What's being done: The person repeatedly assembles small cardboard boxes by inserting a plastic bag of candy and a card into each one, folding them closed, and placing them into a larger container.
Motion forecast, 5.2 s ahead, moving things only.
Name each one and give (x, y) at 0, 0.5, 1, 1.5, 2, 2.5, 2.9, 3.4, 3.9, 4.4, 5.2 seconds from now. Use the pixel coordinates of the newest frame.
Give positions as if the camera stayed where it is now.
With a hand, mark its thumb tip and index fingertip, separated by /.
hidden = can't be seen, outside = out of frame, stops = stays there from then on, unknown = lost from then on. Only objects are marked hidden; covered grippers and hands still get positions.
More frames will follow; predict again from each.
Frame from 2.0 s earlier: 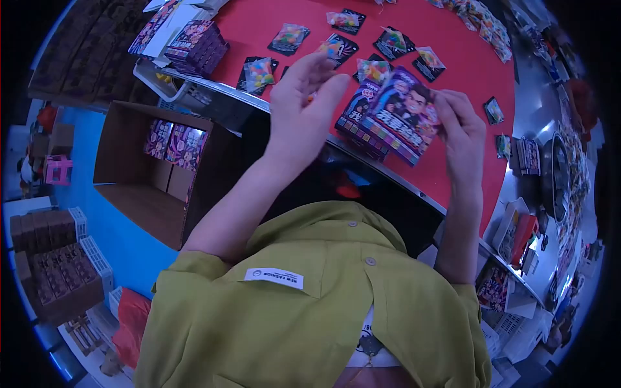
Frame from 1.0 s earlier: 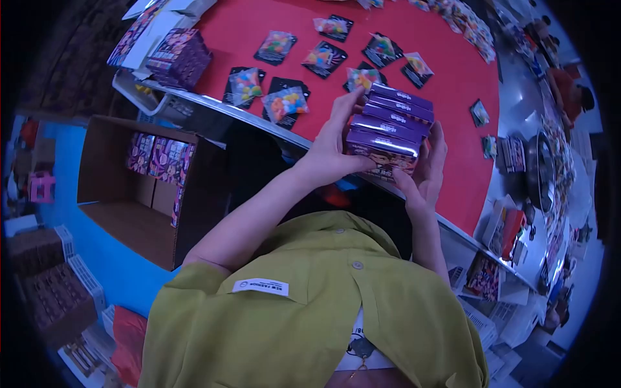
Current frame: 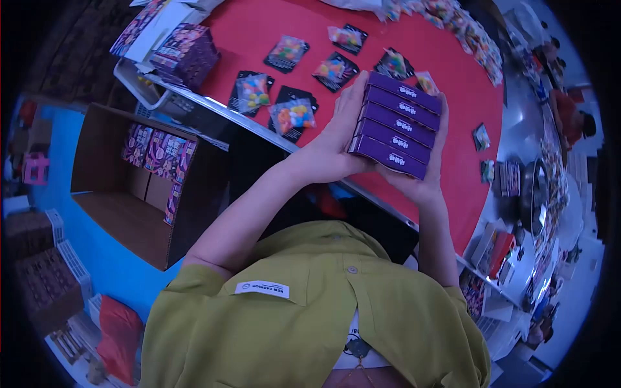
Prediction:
purple printed box: (389, 158) (241, 1) (212, 13) stops
stack of purple boxes: (398, 119) (245, 13) (222, 27) (229, 27) stops
purple printed box: hidden hidden hidden hidden (513, 177) (413, 168) (396, 184) (399, 190) (413, 188) (418, 179) (416, 190)
left hand: (378, 165)/(361, 72) (236, 104)/(209, 80) (236, 120)/(218, 95) (326, 136)/(318, 104) (426, 170)/(430, 160) (415, 171)/(422, 160) (416, 197)/(418, 178) (401, 182)/(409, 174) (395, 178)/(377, 143) (404, 166)/(419, 164) (410, 191)/(419, 176)
right hand: (376, 167)/(438, 95) outside (212, 5)/(235, 14) (507, 157)/(513, 158) (518, 183)/(519, 181) (422, 178)/(435, 156) (414, 156)/(413, 143) (443, 206)/(432, 173) (428, 199)/(437, 186) (434, 194)/(432, 173) (424, 199)/(428, 185)

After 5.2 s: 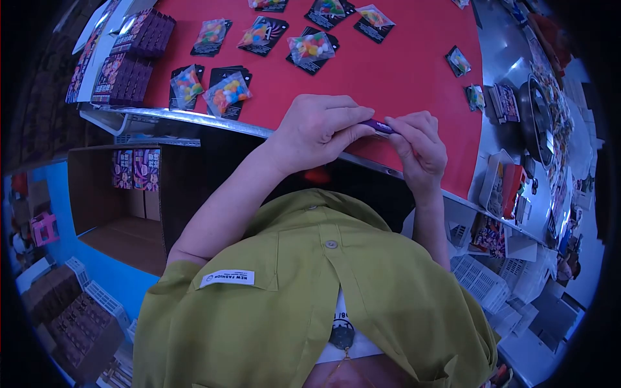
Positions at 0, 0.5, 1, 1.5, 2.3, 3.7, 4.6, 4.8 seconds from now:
purple printed box: (374, 130) (373, 135) (368, 136) (364, 136) (257, 147) (257, 155) (342, 119) (355, 119)
candy bag with black cards: (228, 92) (228, 92) (228, 92) (228, 92) (228, 92) (268, 104) hidden hidden
left hand: (364, 132)/(371, 112) (357, 138)/(369, 117) (353, 141)/(357, 128) (348, 139)/(355, 131) (208, 118)/(274, 114) (261, 171)/(287, 130) (324, 107)/(345, 94) (333, 100)/(353, 90)
right hand: (388, 139)/(388, 120) (383, 144)/(383, 126) (378, 149)/(379, 134) (376, 151)/(378, 135) (306, 161)/(300, 147) (276, 109)/(268, 80) (371, 125)/(358, 106) (387, 113)/(385, 84)

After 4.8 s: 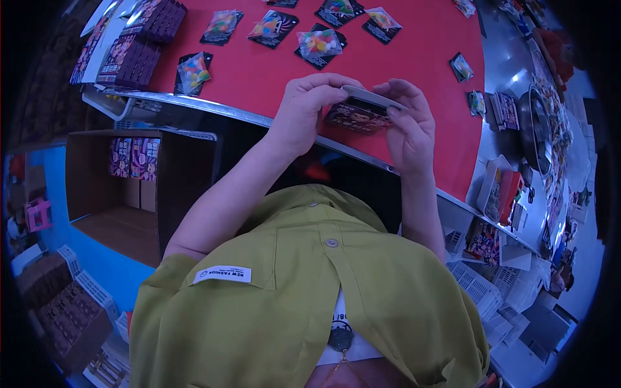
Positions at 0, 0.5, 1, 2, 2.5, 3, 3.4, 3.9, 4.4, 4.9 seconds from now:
purple printed box: (361, 112) (362, 110) (363, 119) (357, 125) (302, 97) (120, 102) (170, 61) (186, 66) (185, 66) (176, 70)
candy bag with black cards: (193, 73) (193, 73) (193, 73) (193, 73) (193, 73) (198, 85) (291, 96) (304, 100) stops
purple printed box: hidden hidden hidden hidden hidden hidden hidden (516, 110) (513, 110) (518, 94)
left hand: (342, 91)/(361, 83) (345, 92)/(356, 73) (352, 105)/(364, 86) (351, 123)/(357, 109) (328, 124)/(314, 73) (147, 91)/(117, 74) (189, 60)/(186, 46) (196, 50)/(194, 46) (197, 49)/(194, 47) (309, 44)/(330, 25)
right hand: (393, 108)/(392, 80) (394, 101)/(393, 87) (388, 119)/(384, 101) (376, 132)/(376, 117) (333, 103)/(328, 81) (193, 88)/(185, 77) (284, 112)/(275, 90) (476, 104)/(485, 98) (495, 110)/(497, 114) (511, 98)/(514, 93)

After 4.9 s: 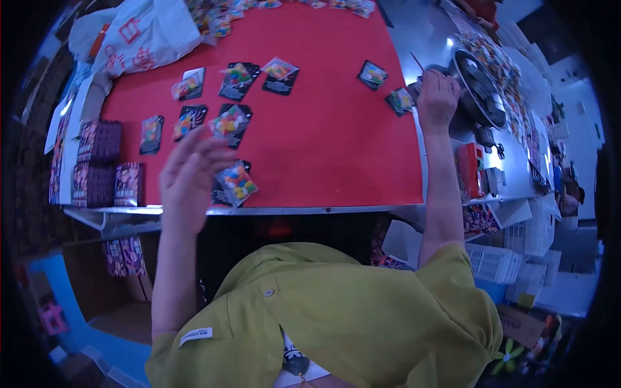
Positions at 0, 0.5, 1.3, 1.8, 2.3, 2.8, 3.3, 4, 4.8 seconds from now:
purple printed box: (427, 74) (235, 202) (290, 209) (310, 197) (312, 202) (294, 200) (292, 203) (285, 198) (143, 228)
left hand: (193, 157)/(206, 126) (256, 205)/(267, 174) (305, 197)/(311, 187) (277, 177)/(276, 166) (293, 191)/(312, 179) (294, 199)/(296, 171) (294, 202)/(294, 181) (284, 209)/(287, 179) (148, 217)/(157, 181)
right hand: (425, 81)/(426, 74) (258, 190)/(248, 162) (324, 194)/(318, 172) (334, 197)/(335, 177) (355, 209)/(329, 177) (323, 192)/(318, 178) (317, 202)/(313, 188) (315, 196)/(309, 185) (225, 185)/(227, 153)

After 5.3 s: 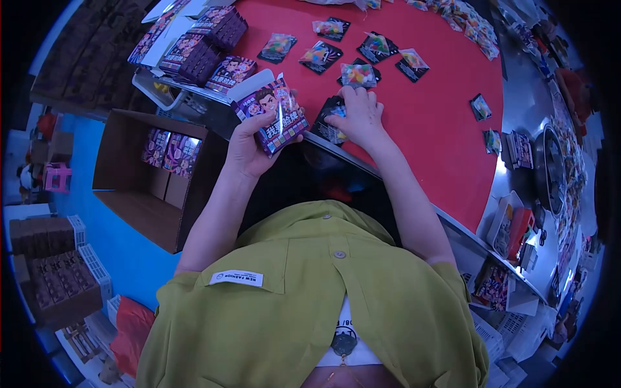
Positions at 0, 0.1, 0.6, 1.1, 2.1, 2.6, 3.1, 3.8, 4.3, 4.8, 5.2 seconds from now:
candy bag with black cards: (334, 120) (334, 120) (354, 135) (385, 141) (399, 110) (412, 130) hidden hidden hidden hidden hidden
purple printed box: (271, 113) (270, 118) (297, 106) (366, 93) (370, 153) (394, 143) (393, 138) (399, 142) (398, 145) (393, 150) (399, 157)
left hand: (271, 109)/(281, 88) (269, 112)/(280, 93) (298, 80)/(306, 79) (374, 72)/(381, 75) (374, 156)/(392, 153) (391, 173)/(414, 145) (380, 142)/(394, 124) (382, 131)/(402, 125) (385, 128)/(405, 122) (377, 137)/(401, 129) (386, 154)/(395, 143)
right hand: (330, 119)/(344, 95) (330, 119)/(342, 96) (355, 139)/(357, 115) (372, 133)/(390, 112) (387, 91)/(405, 81) (422, 131)/(422, 119) (392, 145)/(397, 139) (432, 161)/(429, 138) (431, 158)/(426, 146) (410, 161)/(407, 145) (408, 166)/(414, 150)

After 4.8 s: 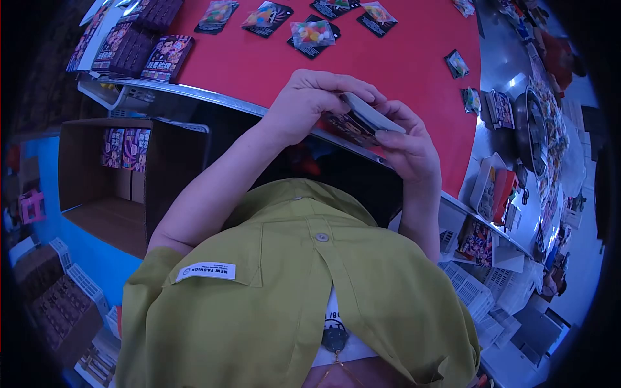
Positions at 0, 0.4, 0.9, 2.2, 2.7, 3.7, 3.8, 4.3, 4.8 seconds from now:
purple printed box: (361, 121) (369, 128) (362, 126) (171, 56) (167, 55) stops
purple printed box: hidden hidden hidden (523, 117) (512, 112) (418, 66) (373, 80) (320, 122) (343, 124)
left hand: (340, 106)/(369, 94) (352, 124)/(363, 111) (357, 115)/(362, 107) (182, 48)/(176, 33) (181, 46)/(174, 35) (332, 31)/(385, 54) (339, 50)/(398, 75) (358, 140)/(369, 105) (355, 113)/(359, 107)
right hand: (384, 131)/(377, 112) (380, 135)/(387, 117) (382, 128)/(383, 111) (438, 119)/(444, 108) (496, 114)/(498, 113) (403, 128)/(411, 122) (347, 160)/(354, 149) (355, 88)/(365, 64) (400, 111)/(400, 85)

